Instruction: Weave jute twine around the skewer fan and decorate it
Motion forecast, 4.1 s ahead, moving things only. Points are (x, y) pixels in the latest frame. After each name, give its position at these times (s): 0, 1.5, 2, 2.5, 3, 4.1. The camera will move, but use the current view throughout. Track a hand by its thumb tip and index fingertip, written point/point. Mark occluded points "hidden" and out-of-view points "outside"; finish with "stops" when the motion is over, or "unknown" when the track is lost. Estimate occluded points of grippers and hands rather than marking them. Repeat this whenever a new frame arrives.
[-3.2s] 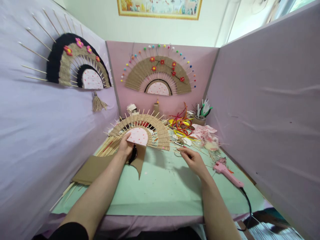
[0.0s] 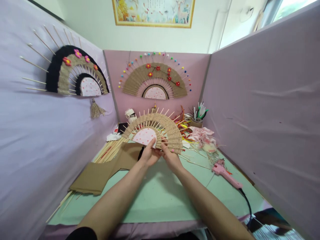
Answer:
jute-woven skewer fan: (151, 131) (143, 132) (136, 133) (137, 133) (137, 133) (149, 137)
jute twine strand with small bundle: (163, 151) (160, 157) (163, 155) (165, 151) (166, 151) (162, 162)
left hand: (156, 138)/(163, 137) (143, 139)/(148, 137) (141, 139)/(144, 137) (141, 139)/(144, 137) (142, 139)/(145, 137) (149, 142)/(154, 141)
right hand: (162, 145)/(160, 139) (164, 153)/(160, 153) (167, 151)/(164, 147) (167, 150)/(167, 142) (165, 151)/(169, 140) (164, 160)/(162, 161)

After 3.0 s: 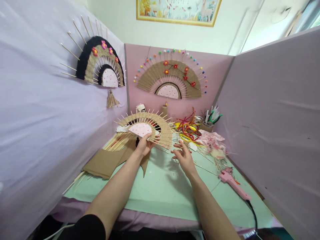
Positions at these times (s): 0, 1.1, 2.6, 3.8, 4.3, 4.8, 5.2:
jute-woven skewer fan: (147, 127) (159, 133) (154, 132) (158, 132) stops
jute twine strand with small bundle: (174, 149) (171, 158) (185, 149) (183, 152) (180, 156) stops
left hand: (152, 134)/(155, 132) (158, 138)/(163, 137) (154, 137)/(158, 136) (156, 138)/(162, 138) stops
right hand: (174, 149)/(179, 139) (173, 157)/(170, 157) (196, 145)/(192, 144) (190, 145)/(188, 143) (178, 151)/(178, 149) unknown

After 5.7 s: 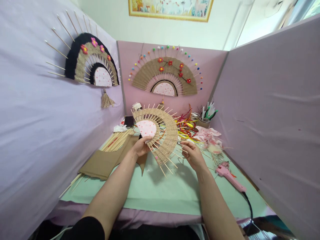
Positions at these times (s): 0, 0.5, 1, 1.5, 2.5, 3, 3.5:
jute-woven skewer fan: (156, 132) (156, 133) (159, 136) (159, 137) (155, 142) (159, 146) (155, 144)
jute twine strand with small bundle: (181, 152) (185, 148) (183, 149) (185, 148) (183, 147) (183, 148) (187, 145)
left hand: (152, 138)/(157, 139) (152, 140)/(156, 140) (153, 142)/(158, 144) (152, 142)/(157, 143) (145, 146)/(151, 148) (147, 150)/(154, 153) (144, 148)/(151, 149)
right hand: (182, 146)/(182, 143) (187, 142)/(191, 144) (182, 146)/(185, 145) (187, 145)/(189, 143) (185, 146)/(186, 142) (181, 146)/(182, 143) (189, 142)/(191, 140)

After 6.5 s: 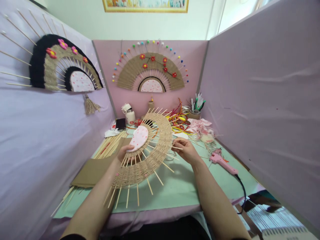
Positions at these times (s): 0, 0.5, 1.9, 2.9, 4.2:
jute-woven skewer fan: (147, 147) (147, 147) (150, 151) (151, 161) (154, 169)
jute twine strand with small bundle: (174, 147) (180, 143) (180, 141) (180, 141) (184, 142)
left hand: (135, 147)/(145, 144) (135, 147)/(144, 143) (137, 154)/(142, 151) (135, 162)/(143, 159) (136, 167)/(147, 163)
right hand: (174, 143)/(173, 143) (183, 135)/(182, 136) (180, 134)/(180, 136) (181, 135)/(180, 137) (189, 132)/(188, 134)

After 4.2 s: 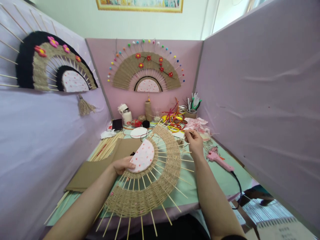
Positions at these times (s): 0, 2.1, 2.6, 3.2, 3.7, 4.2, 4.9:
jute-woven skewer fan: (152, 169) (150, 155) (148, 164) (143, 162) (140, 158) (134, 161) (137, 165)
jute twine strand with small bundle: (182, 141) (174, 149) (174, 149) (174, 148) (174, 147) (176, 146) (177, 147)
left hand: (134, 169)/(145, 163) (140, 153)/(134, 159) (136, 140)/(132, 136) (135, 132)/(139, 133) (141, 121)/(146, 123) (137, 127)/(140, 128) (143, 128)/(147, 130)
right hand: (186, 132)/(185, 133) (156, 143)/(154, 144) (154, 142)/(154, 144) (153, 136)/(155, 139) (161, 118)/(164, 120) (165, 118)/(167, 121) (166, 120)/(167, 121)

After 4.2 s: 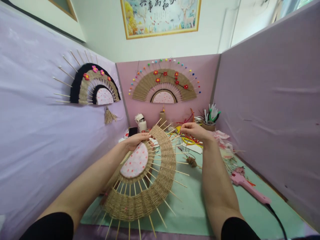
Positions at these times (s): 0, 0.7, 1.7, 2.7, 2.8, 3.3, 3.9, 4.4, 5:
jute-woven skewer fan: (146, 171) (149, 176) (155, 177) (157, 181) (157, 181) (158, 183) stops
jute twine strand with small bundle: (191, 161) (192, 161) (193, 161) (193, 162) (193, 163) (181, 136) (170, 131) (172, 129) (182, 133)
left hand: (152, 136)/(155, 138) (157, 139)/(161, 141) (167, 136)/(169, 136) (175, 132)/(180, 131) (175, 132)/(180, 132) (176, 133)/(180, 134) (170, 132)/(175, 135) (171, 134)/(175, 135) (173, 135)/(176, 135)
right hand: (179, 130)/(182, 132) (181, 131)/(182, 133) (177, 133)/(177, 134) (184, 130)/(182, 126) (185, 129)/(184, 124) (177, 125)/(178, 123) (167, 130)/(168, 129) (174, 124)/(174, 123) (184, 125)/(183, 122)

